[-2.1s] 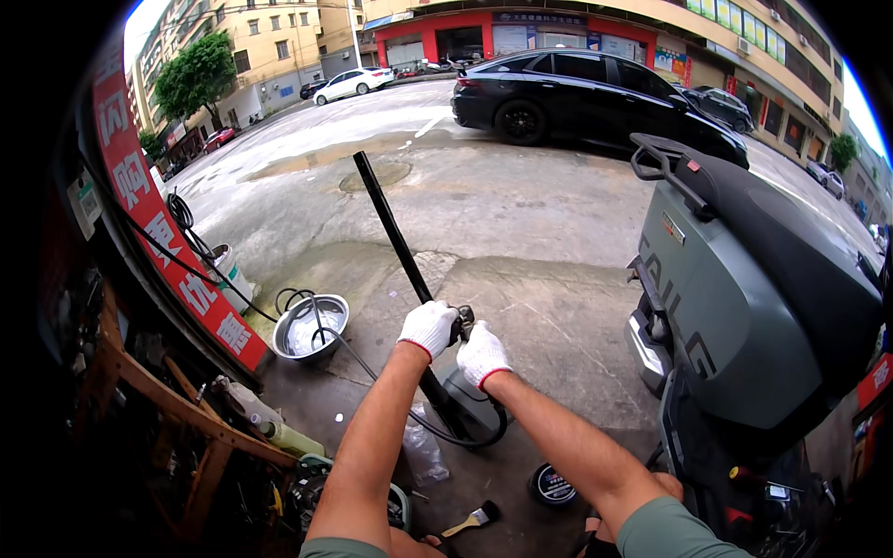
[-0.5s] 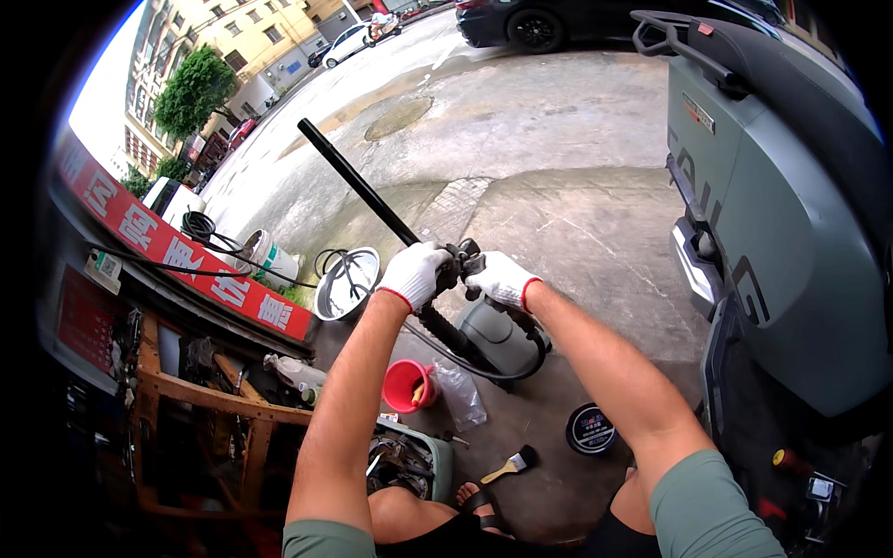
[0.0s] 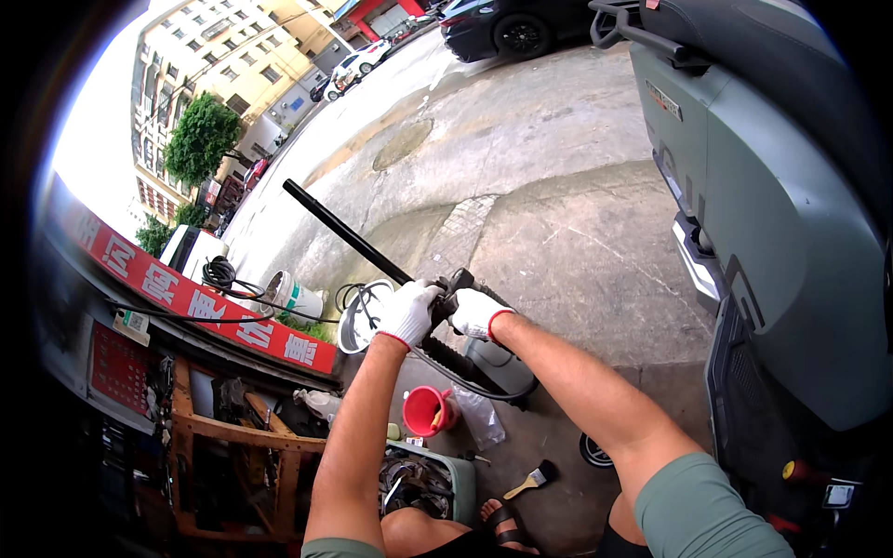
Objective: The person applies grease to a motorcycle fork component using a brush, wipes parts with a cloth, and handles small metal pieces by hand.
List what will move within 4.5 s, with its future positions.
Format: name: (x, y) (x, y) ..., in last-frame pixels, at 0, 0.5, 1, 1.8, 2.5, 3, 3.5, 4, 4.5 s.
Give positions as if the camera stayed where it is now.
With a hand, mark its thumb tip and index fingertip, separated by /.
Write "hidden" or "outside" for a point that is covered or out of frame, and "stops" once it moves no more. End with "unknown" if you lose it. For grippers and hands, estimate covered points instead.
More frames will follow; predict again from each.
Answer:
metal air blow gun with hose: (452, 306) (453, 304) (449, 306) (450, 309) (546, 323) (536, 363) (513, 428) (528, 416) (513, 422)
left hand: (436, 302)/(440, 295) (434, 302)/(439, 296) (433, 304)/(440, 295) (434, 305)/(441, 296) (417, 317)/(424, 302) (430, 378)/(432, 365) (437, 379)/(437, 376) (431, 382)/(429, 381) (426, 399)/(427, 395)
right hand: (456, 319)/(456, 319) (459, 313)/(459, 308) (450, 321)/(456, 313) (458, 319)/(459, 315) (552, 312)/(551, 315) (567, 350)/(567, 356) (568, 423)/(570, 427) (589, 410)/(596, 406) (542, 486)/(544, 483)

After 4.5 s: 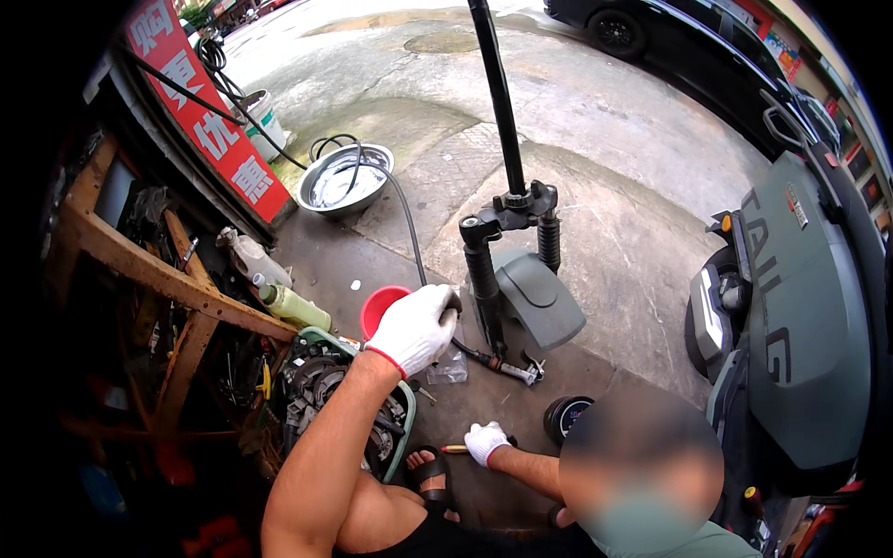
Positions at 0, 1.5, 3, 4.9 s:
wooden-handled paintbrush with black bristles: (477, 448) (585, 204) (543, 241) (569, 243)
left hand: (450, 312)/(447, 306) (481, 274)/(480, 230) (478, 270)/(480, 232) (476, 267)/(483, 237)
right hand: (475, 445)/(476, 442) (566, 193)/(573, 195) (525, 231)/(537, 228) (552, 234)/(554, 226)

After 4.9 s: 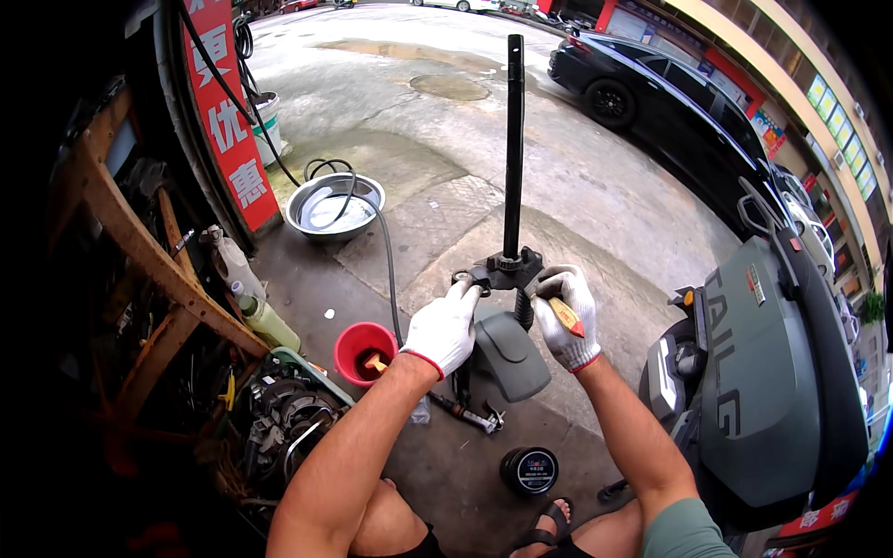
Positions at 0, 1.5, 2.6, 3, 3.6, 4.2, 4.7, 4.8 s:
metal air blow gun with hose: (486, 420) (486, 420) (486, 420) (476, 420) (467, 420) (485, 436) (551, 350) (553, 339)
wooden-handled paintbrush with black bristles: (557, 308) (518, 262) (526, 331) (459, 436) (453, 468) stops
left hand: (465, 318)/(474, 291) (464, 318)/(475, 290) (481, 337)/(490, 313) (420, 343)/(411, 339) (428, 350)/(446, 341) (454, 371)/(459, 363) (504, 359)/(508, 334) (506, 354)/(507, 336)
right hand: (541, 298)/(545, 292) (515, 277)/(513, 268) (528, 325)/(525, 316) (448, 439)/(449, 425) (470, 417)/(466, 426) (486, 428)/(497, 428) (573, 347)/(581, 345) (575, 326)/(572, 327)

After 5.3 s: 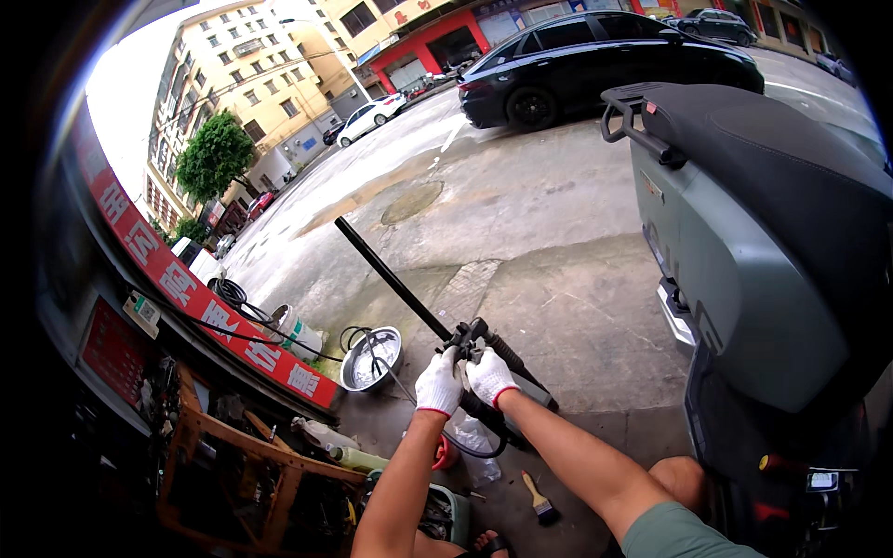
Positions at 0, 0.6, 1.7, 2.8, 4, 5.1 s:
metal air blow gun with hose: (473, 356) (472, 348) (468, 348) (453, 353) (486, 339) (497, 327)
left hand: (458, 363)/(456, 352) (461, 362)/(453, 351) (455, 370)/(451, 358) (437, 361)/(430, 351) (462, 366)/(460, 350) (463, 343)/(466, 330)
right hand: (467, 359)/(477, 360) (468, 354)/(479, 349) (464, 361)/(472, 356) (452, 362)/(465, 353) (482, 348)/(496, 339) (489, 335)/(502, 329)

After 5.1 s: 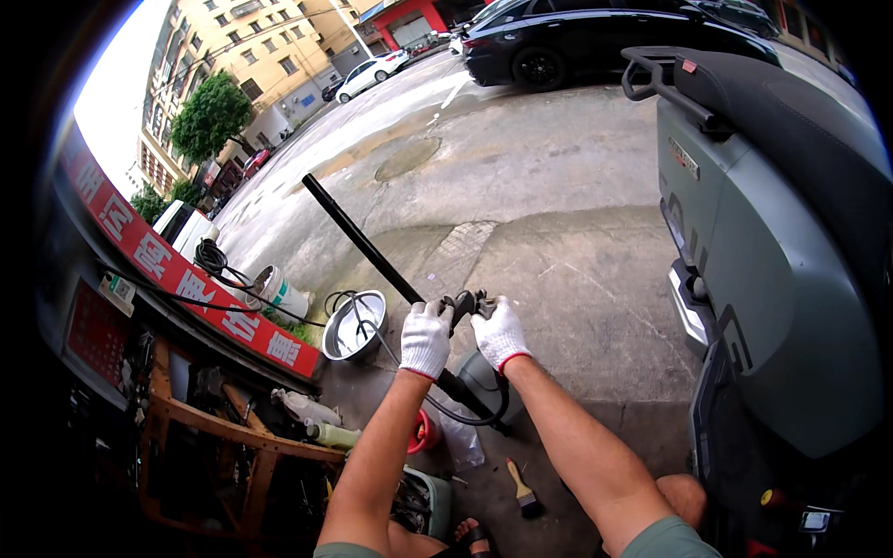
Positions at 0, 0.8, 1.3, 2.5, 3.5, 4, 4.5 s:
metal air blow gun with hose: (484, 306) (485, 310) (475, 316) (462, 315) (461, 316) (443, 337) (450, 331)
left hand: (445, 323)/(448, 308) (414, 338)/(412, 329) (434, 339)/(432, 332) (440, 334)/(433, 332) (433, 343)/(428, 339) (416, 345)/(412, 341) (425, 334)/(421, 330)
right hand: (475, 315)/(490, 308) (476, 319)/(489, 312) (465, 324)/(479, 317) (457, 327)/(470, 315) (456, 328)/(472, 317) (439, 346)/(454, 331) (446, 339)/(461, 327)

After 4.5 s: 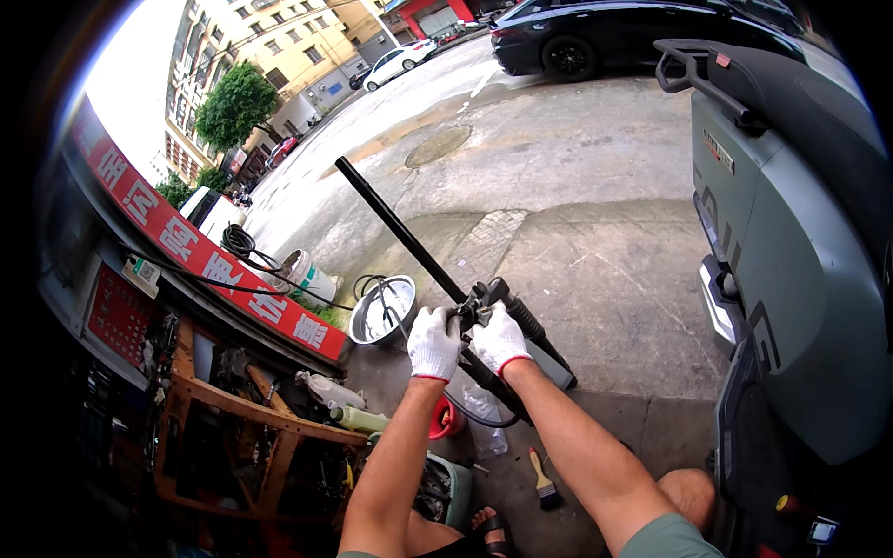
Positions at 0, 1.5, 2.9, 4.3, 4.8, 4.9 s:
metal air blow gun with hose: (481, 317) (509, 303) (473, 324) (499, 311) stops
left hand: (456, 319)/(452, 316) (479, 302)/(477, 297) unknown
right hand: (477, 325)/(492, 313) (499, 309)/(514, 302) (469, 337)/(483, 324) (491, 320)/(502, 306) stops

